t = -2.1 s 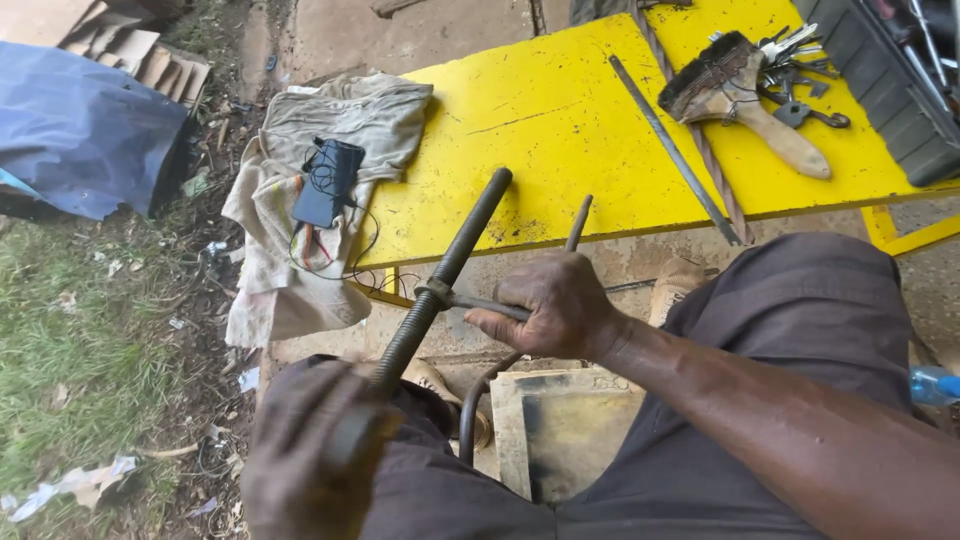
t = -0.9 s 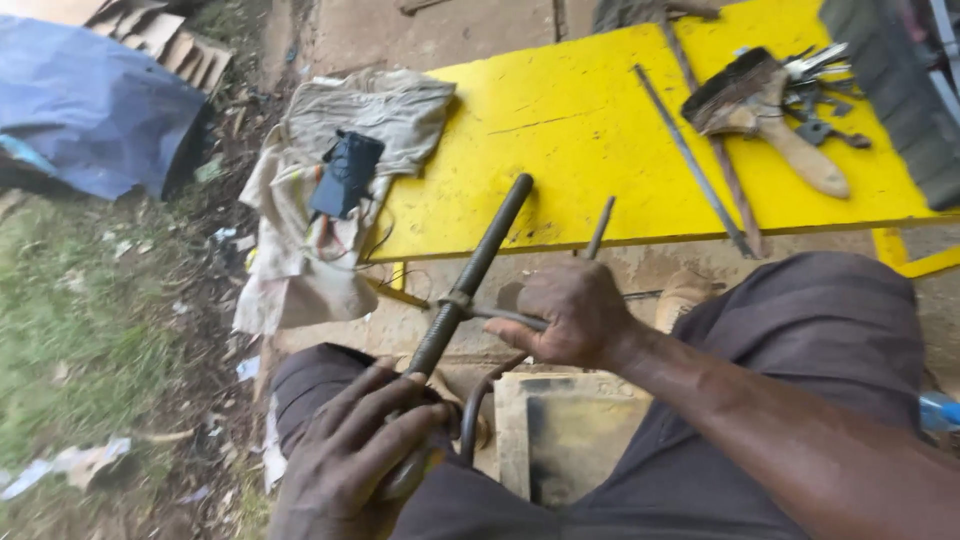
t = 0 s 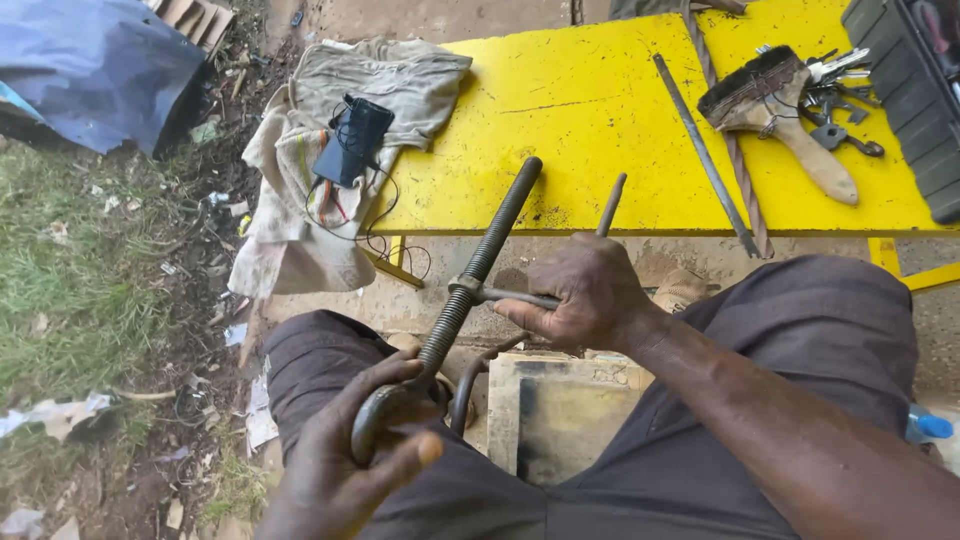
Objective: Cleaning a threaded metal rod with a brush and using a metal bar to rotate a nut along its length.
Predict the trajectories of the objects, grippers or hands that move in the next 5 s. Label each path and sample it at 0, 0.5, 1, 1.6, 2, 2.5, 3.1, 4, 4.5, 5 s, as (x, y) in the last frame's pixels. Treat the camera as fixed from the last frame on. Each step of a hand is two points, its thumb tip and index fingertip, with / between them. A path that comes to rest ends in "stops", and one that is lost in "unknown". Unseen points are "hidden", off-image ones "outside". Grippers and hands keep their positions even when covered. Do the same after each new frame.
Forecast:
threaded metal rod with hooked end: (453, 314) (494, 310) (496, 297) (478, 316) (484, 334) (481, 338) (496, 332) (485, 336) stops
bent metal bar with attached nut: (547, 303) (560, 307) (602, 290) (587, 317) (595, 336) (427, 266) (600, 357) (530, 310) (556, 322) (491, 280)
left hand: (414, 432)/(408, 361) (479, 390)/(482, 355) (468, 369)/(483, 349) (426, 365)/(418, 347) (430, 384)/(439, 367) (423, 376)/(434, 359) (431, 370)/(439, 354) (423, 371)/(435, 352) (435, 373)/(447, 356) (436, 372)/(449, 354)
right hand: (497, 307)/(554, 308) (528, 262)/(544, 238) (599, 242)/(603, 255) (583, 271)/(594, 279) (601, 275)/(604, 287) (417, 231)/(429, 232) (596, 319)/(588, 344) (518, 272)/(516, 259) (548, 280)/(549, 272) (472, 248)/(477, 233)

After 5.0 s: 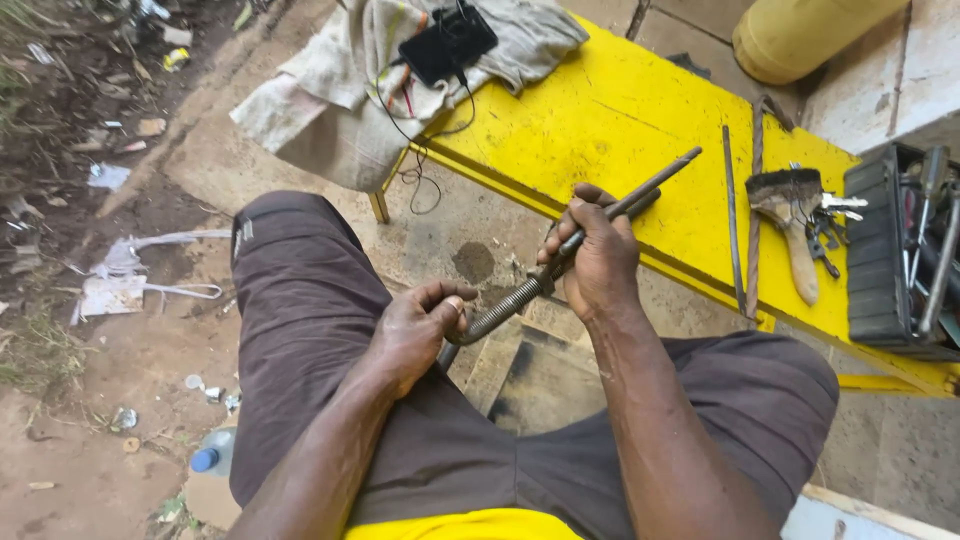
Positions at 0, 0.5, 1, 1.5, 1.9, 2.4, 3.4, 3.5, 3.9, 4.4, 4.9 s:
bent metal bar with attached nut: (573, 243) (603, 343) (593, 348) stops
right hand: (574, 206)/(580, 195) (622, 307)/(625, 299) (600, 316)/(608, 311) (597, 313)/(604, 312) (596, 311)/(605, 310) (595, 308)/(603, 310) (593, 324)/(606, 304) (593, 327)/(607, 304) (600, 322)/(604, 302) (604, 309)/(602, 302) (598, 307)/(599, 306)

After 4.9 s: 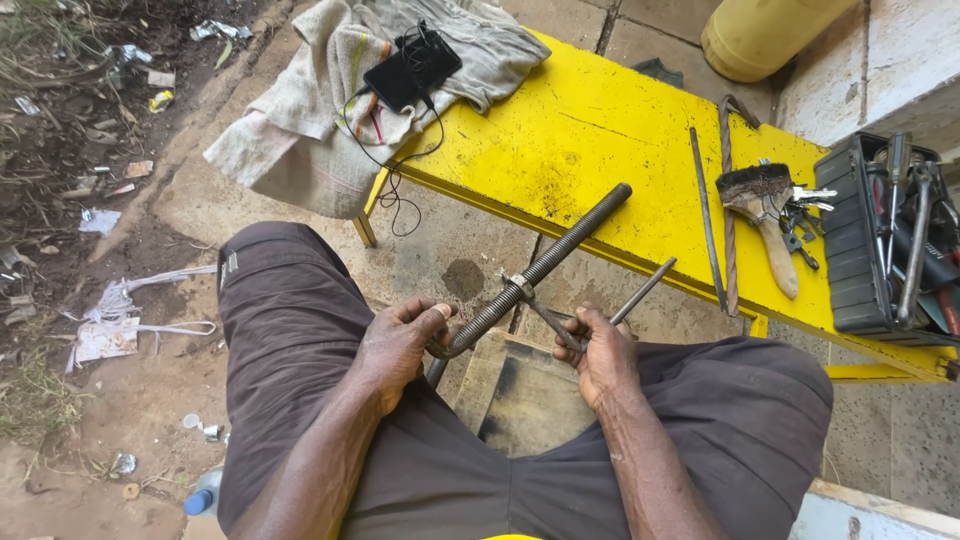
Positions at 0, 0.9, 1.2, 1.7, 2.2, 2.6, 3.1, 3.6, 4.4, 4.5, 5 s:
right hand: (580, 312)/(581, 311) (578, 312)/(580, 312) (578, 312)/(581, 312) (577, 308)/(578, 313) (578, 309)/(581, 311) (573, 317)/(574, 319) (691, 326)/(685, 328) (666, 262)/(656, 268) (680, 271)/(662, 275) (679, 271)/(661, 275) (770, 284)/(735, 286)

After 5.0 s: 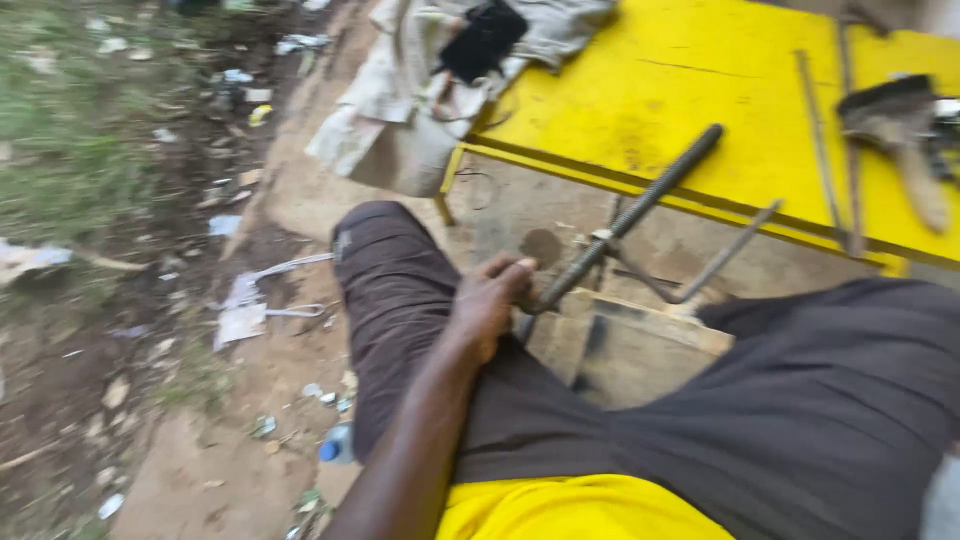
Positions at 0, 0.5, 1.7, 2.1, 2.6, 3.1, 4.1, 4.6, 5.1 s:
bent metal bar with attached nut: (678, 299) (674, 307) (671, 304) (600, 164) (677, 302) (638, 187) (679, 244) (685, 264) (643, 209)
left hand: (530, 266)/(535, 264) (541, 282)/(535, 271) (548, 275)/(541, 271) (538, 272)/(536, 270) (535, 269)/(533, 266) (535, 272)/(530, 266) (546, 272)/(535, 269) stops
right hand: (904, 212)/(859, 220) (698, 284)/(684, 292) (670, 282)/(667, 299) (565, 167)/(580, 196) (674, 287)/(670, 302) (603, 183)/(613, 223) (652, 235)/(637, 258) (657, 258)/(656, 282) (614, 206)/(625, 234)

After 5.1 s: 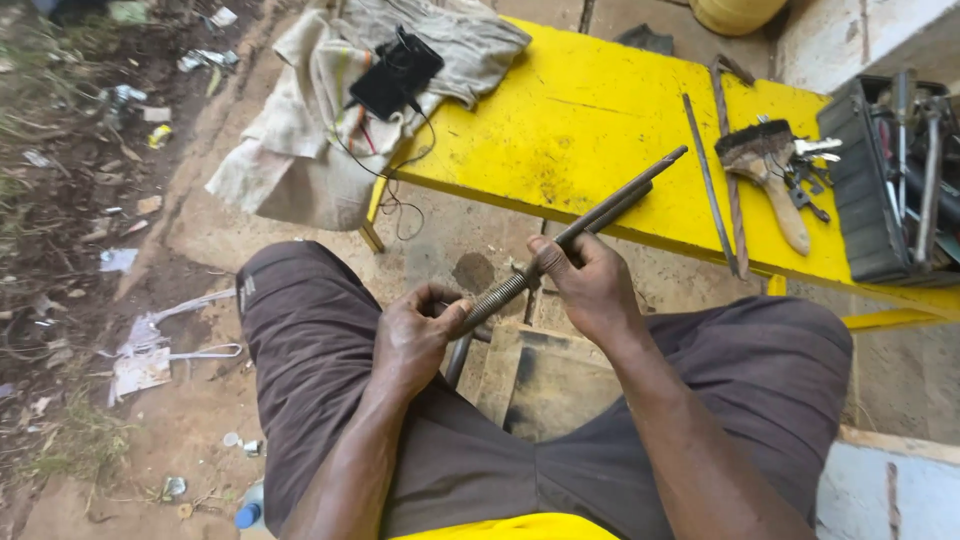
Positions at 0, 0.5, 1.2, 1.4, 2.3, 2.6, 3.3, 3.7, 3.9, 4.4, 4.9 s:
threaded metal rod with hooked end: (511, 287) (513, 292) (504, 284) (501, 279) (480, 245) (480, 244) (478, 258) (473, 242) (481, 247) (482, 238) (496, 230)
bent metal bar with attached nut: (557, 245) (547, 241) (560, 292) (545, 291) (526, 268) (536, 287) (535, 310) (530, 297) (531, 304) (529, 303) (558, 320)
left hand: (466, 307)/(458, 305) (465, 304)/(457, 298) (443, 297)/(442, 334) (455, 285)/(454, 327) (448, 302)/(430, 304) (434, 296)/(424, 296) (437, 290)/(418, 290) (428, 277)/(415, 281) (430, 279)/(420, 282) (434, 269)/(419, 263) (449, 248)/(422, 227)
right hand: (529, 243)/(543, 268) (520, 269)/(552, 241) (530, 275)/(569, 289) (518, 274)/(554, 287) (519, 263)/(556, 288) (510, 285)/(558, 301) (515, 305)/(549, 309) (500, 290)/(537, 308) (507, 298)/(544, 310) (505, 299)/(540, 315) (519, 295)/(554, 326)

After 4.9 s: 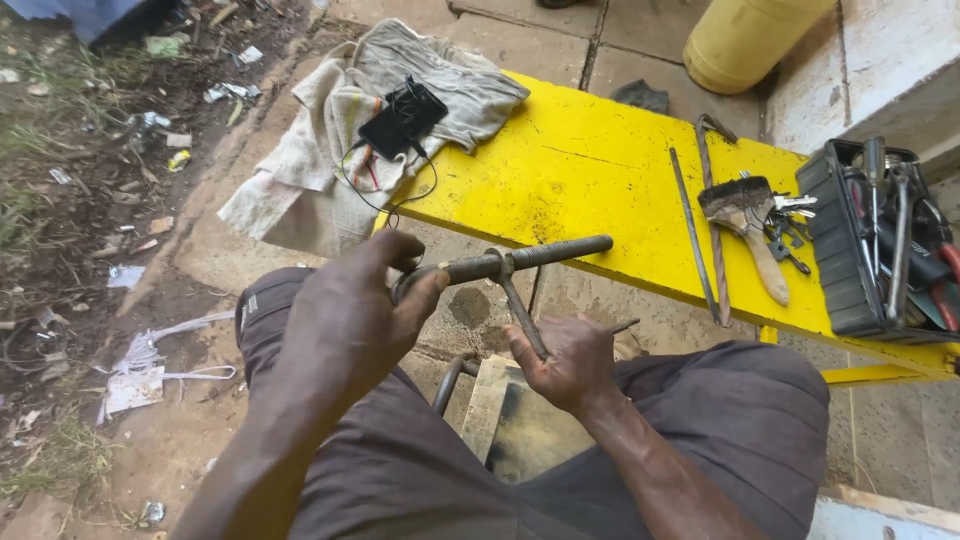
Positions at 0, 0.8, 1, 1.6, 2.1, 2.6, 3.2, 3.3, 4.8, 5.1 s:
threaded metal rod with hooked end: (483, 267) (639, 131) (620, 122) (568, 134) (542, 94) (495, 292) (512, 336) (532, 336) (497, 290) (612, 445)
bent metal bar with attached nut: (543, 354) (648, 198) (644, 180) (571, 245) (590, 274) (563, 316) (547, 304) (551, 308) (525, 331) (576, 343)
left hand: (438, 282)/(415, 261) (819, 91)/(752, 110) (790, 59)/(706, 46) outside (599, 82)/(593, 109) (509, 196)/(509, 232) (457, 201)/(456, 256) (587, 350)/(559, 355) (382, 203)/(406, 256) (613, 435)/(626, 425)
right hand: (506, 329)/(539, 360) (659, 204)/(635, 234) (653, 183)/(655, 227) (545, 237)/(540, 275) (592, 277)/(602, 321) (567, 297)/(586, 336) (571, 239)/(568, 291) (569, 245)/(565, 286) (534, 335)/(540, 347) (601, 278)/(574, 305)

